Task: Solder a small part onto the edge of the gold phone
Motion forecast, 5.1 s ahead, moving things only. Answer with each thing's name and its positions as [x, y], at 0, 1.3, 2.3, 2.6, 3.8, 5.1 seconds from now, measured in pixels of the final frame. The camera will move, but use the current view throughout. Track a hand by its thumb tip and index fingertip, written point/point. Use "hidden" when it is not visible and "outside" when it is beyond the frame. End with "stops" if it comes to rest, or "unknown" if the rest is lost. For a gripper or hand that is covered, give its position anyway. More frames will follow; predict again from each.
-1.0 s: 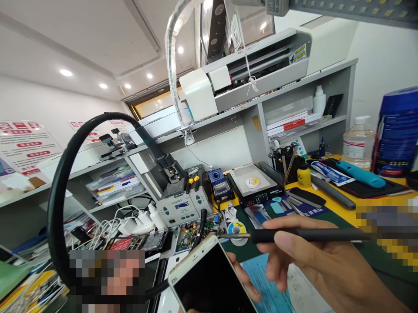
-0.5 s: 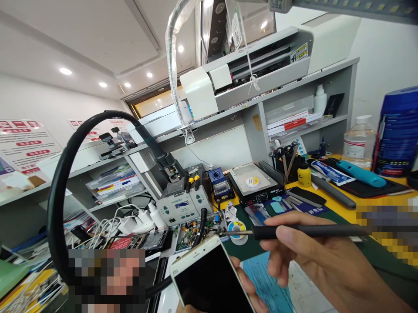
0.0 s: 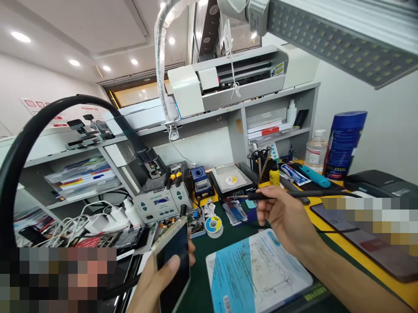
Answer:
gold smartphone: hidden [198, 288] [204, 274] stops
black soldering iron: [271, 196] [267, 195] [266, 192] [268, 193] [266, 201] [272, 223]
spool of solder wire: [214, 226] [214, 226] [215, 226] [214, 226] [199, 229] [212, 232]
right hand: [261, 187]/[259, 192] [254, 195]/[251, 196] [252, 200]/[248, 200] [254, 202]/[251, 200] [244, 196]/[239, 194] [230, 220]/[230, 210]

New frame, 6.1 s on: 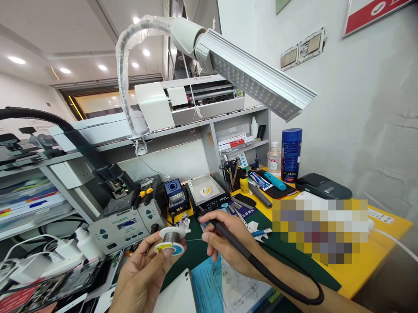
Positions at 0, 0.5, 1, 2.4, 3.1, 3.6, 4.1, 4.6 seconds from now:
black soldering iron: [234, 241] [243, 227] [237, 205] [233, 210] stops
spool of solder wire: [171, 242] [168, 241] [146, 238] [153, 242] stops
left hand: [174, 244]/[162, 233] [169, 242]/[159, 230] [141, 245]/[134, 230] [152, 246]/[146, 230] [154, 246]/[147, 232] [152, 245]/[147, 232] stops
right hand: [202, 233]/[199, 224] [211, 212]/[202, 213] [222, 211]/[219, 209] [217, 216]/[216, 217] stops

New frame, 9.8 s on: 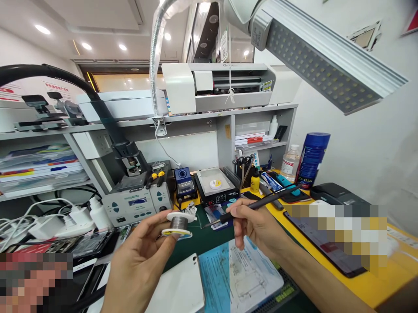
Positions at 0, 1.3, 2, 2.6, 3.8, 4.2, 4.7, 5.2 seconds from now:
left hand: [175, 228]/[170, 213] [175, 228]/[168, 213] [179, 231]/[176, 217] [183, 231]/[179, 218] [183, 229]/[180, 218] [180, 231]/[177, 219] [181, 230]/[178, 218] [185, 230]/[179, 218]

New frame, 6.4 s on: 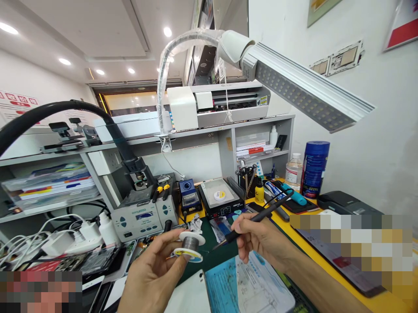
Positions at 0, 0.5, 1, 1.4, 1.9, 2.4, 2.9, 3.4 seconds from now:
spool of solder wire: [190, 246] [191, 246] [192, 246] [193, 247] [193, 248] [195, 248] [192, 245] [176, 236]
left hand: [193, 244]/[188, 232] [193, 244]/[189, 233] [195, 245]/[189, 233] [195, 246]/[190, 234] [190, 249]/[188, 234] [191, 249]/[188, 234] [189, 245]/[184, 232] [174, 236]/[173, 227]
right hand: [236, 227]/[235, 231] [236, 228]/[235, 232] [236, 228]/[235, 232] [235, 228]/[235, 232] [234, 229]/[236, 233] [234, 228]/[236, 233] [234, 227]/[237, 232] [236, 212]/[241, 228]

